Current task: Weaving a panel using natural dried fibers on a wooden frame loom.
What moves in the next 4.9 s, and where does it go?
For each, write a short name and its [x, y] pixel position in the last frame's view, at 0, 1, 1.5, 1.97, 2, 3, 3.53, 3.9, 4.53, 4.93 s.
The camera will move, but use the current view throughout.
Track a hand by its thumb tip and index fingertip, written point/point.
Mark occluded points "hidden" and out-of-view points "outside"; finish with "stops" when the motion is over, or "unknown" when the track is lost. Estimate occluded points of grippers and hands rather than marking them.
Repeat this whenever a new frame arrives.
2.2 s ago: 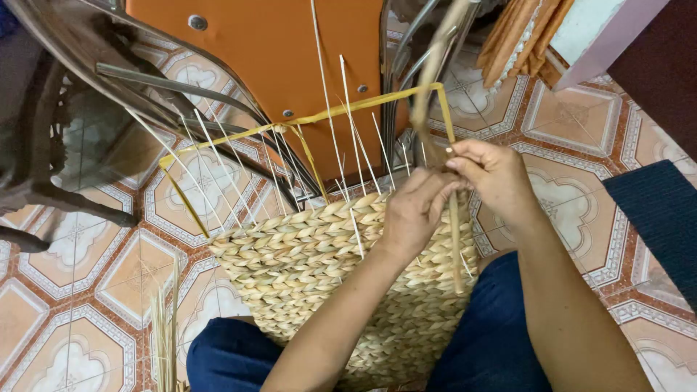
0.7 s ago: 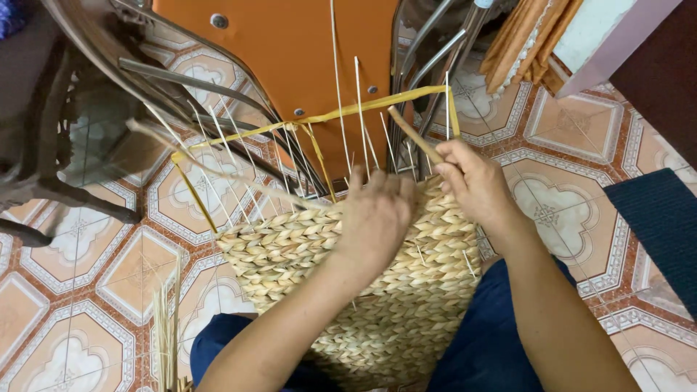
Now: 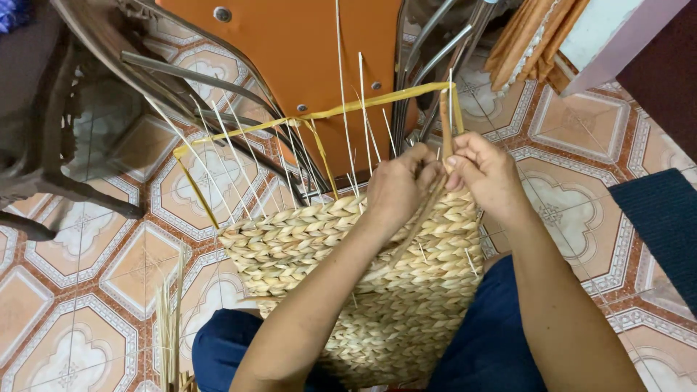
long dried fiber strand: [401, 248] [338, 147] [306, 95] [280, 217] [279, 218] [353, 211] [392, 207] [335, 268] [341, 260] [348, 254]
short dried fiber strand: [445, 125] [410, 180] [407, 179] [405, 179] [402, 185] [411, 147] [397, 172] [388, 188] [389, 182] [400, 177]
left hand: [437, 166]/[429, 163] [399, 194]/[400, 181] [417, 170]/[414, 169] [391, 180]/[379, 180] [384, 180]/[370, 182] [402, 168]/[398, 162] [383, 185]/[374, 184] [417, 298]/[446, 266] unknown
right hand: [451, 161]/[446, 153] [425, 188]/[421, 166] [433, 165]/[431, 155] [421, 176]/[414, 167] [420, 177]/[415, 167] [421, 166]/[417, 155] [408, 176]/[403, 166] [408, 171]/[410, 166] [413, 161]/[414, 156] [423, 160]/[425, 153]

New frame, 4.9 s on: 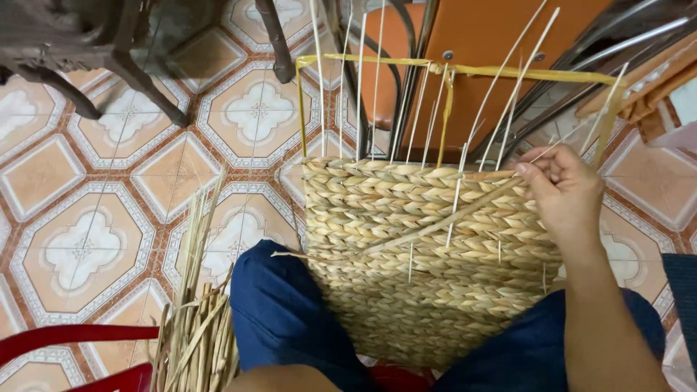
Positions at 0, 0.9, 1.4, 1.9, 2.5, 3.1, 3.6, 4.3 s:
long dried fiber strand: [408, 236] hidden hidden hidden [306, 263] [312, 262] [342, 234] [514, 75]
long golden fiber strand: hidden [202, 312] [167, 282] [225, 265] [327, 236] [303, 239] [325, 224] [306, 238]
left hand: [325, 326]/[332, 279] [215, 281]/[207, 281] [161, 246]/[162, 249] [15, 191]/[21, 163] [508, 173]/[513, 159] [499, 181]/[491, 170] [474, 190]/[483, 165] [488, 160]/[486, 162]

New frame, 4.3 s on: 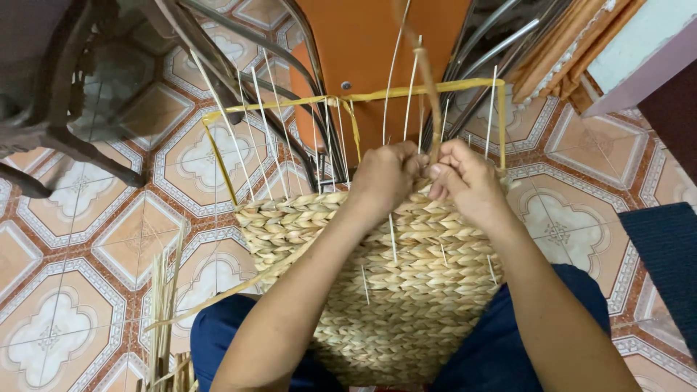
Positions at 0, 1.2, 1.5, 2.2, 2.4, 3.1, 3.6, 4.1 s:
long dried fiber strand: [430, 87] [398, 176] [394, 177] [383, 178] [375, 188] [405, 126] [428, 78] [307, 198]
long golden fiber strand: [261, 275] [222, 229] [201, 100] [220, 254] [253, 275] hidden hidden [326, 289]
left hand: [421, 169]/[421, 171] [384, 182]/[378, 171] [397, 182]/[391, 173] [364, 199]/[368, 167] [344, 209]/[347, 195] [381, 187]/[358, 182] [386, 184]/[383, 182] [354, 190]/[344, 190]
right hand: [435, 168]/[432, 162] [401, 186]/[399, 172] [408, 174]/[405, 169] [405, 177]/[394, 172] [401, 174]/[397, 173] [388, 181]/[387, 176] [405, 164]/[403, 162] [387, 182]/[381, 174]

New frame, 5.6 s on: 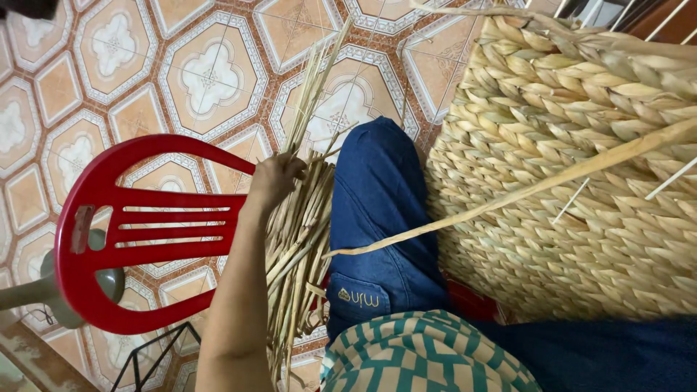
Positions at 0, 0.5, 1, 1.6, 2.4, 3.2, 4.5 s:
woven fiber panel on a yellow frame: hidden hidden [604, 179] [653, 186] [653, 186] [628, 187] [669, 190]
long dried fiber strand: hidden hidden [568, 23] [591, 44] [591, 44] [504, 37] [610, 117]
long golden fiber strand: hidden hidden [532, 191] [513, 236] [513, 236] [542, 211] outside
long pale fiber strand: hidden [291, 165] [282, 161] [400, 177] [431, 170] [459, 125] outside
left hand: [299, 162]/[298, 169] [309, 174]/[296, 176] [306, 118]/[308, 124] outside outside outside outside

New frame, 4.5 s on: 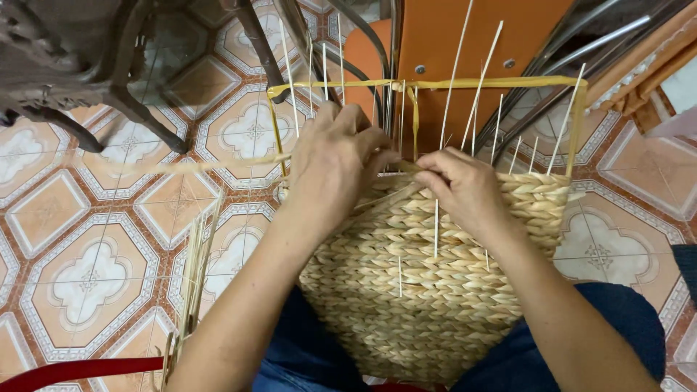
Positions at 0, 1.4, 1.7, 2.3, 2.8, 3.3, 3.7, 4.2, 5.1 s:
long dried fiber strand: [376, 209] [380, 218] [384, 225] [376, 224] [349, 238] hidden hidden hidden hidden
long golden fiber strand: [405, 166] [482, 97] [474, 104] [392, 152] [297, 203] [265, 252] [264, 205] [378, 70] [250, 238]
long pale fiber strand: [218, 164] [281, 250] [281, 250] [270, 255] [293, 252] [271, 263] [255, 240] [326, 169] [264, 287]
left hand: [398, 163]/[382, 152] [374, 161]/[379, 158] [375, 176]/[383, 174] [315, 188]/[325, 192] [217, 212]/[232, 210] [403, 248]/[379, 199] [396, 174]/[382, 168] [402, 176]/[404, 182] [380, 176]/[370, 158]
right hand: [417, 174]/[421, 168] [422, 164]/[423, 147] [422, 166]/[423, 146] [425, 168]/[425, 147] [425, 169]/[424, 153] [444, 160]/[439, 146] [411, 188]/[409, 173] [421, 164]/[426, 160] [413, 168]/[409, 160]

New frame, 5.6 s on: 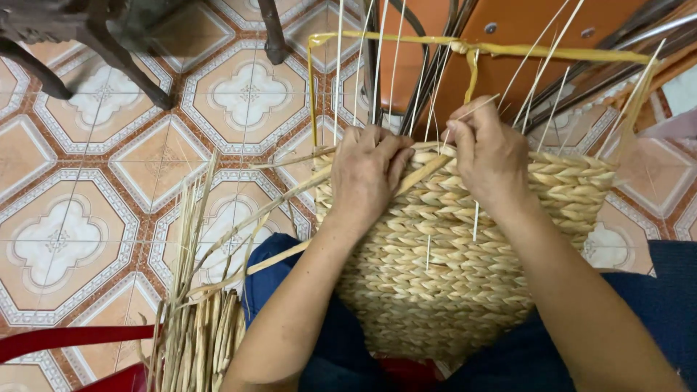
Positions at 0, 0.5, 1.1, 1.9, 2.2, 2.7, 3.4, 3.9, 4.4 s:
long golden fiber strand: [278, 201] [285, 199] [282, 201] [282, 201] [261, 179] [284, 207] hidden hidden hidden
long pale fiber strand: [278, 258] [278, 258] [278, 258] [281, 241] [261, 174] [280, 151] [372, 219] hidden hidden
thin white stick: [463, 115] [469, 111] [471, 99] [479, 44] stops
left hand: [410, 151]/[406, 141] [411, 154]/[409, 144] [413, 155]/[408, 145] [412, 179]/[408, 160] [396, 164]/[387, 147] [425, 129]/[425, 134] [402, 163]/[385, 147] [396, 155]/[385, 143] [416, 127]/[424, 120]
right hand: [454, 118]/[459, 119] [473, 101]/[474, 104] [488, 75]/[481, 81] [463, 132]/[454, 125] [425, 158]/[425, 145] [448, 141]/[447, 133] [435, 138]/[435, 134] [407, 156]/[408, 145] [431, 142]/[429, 139]

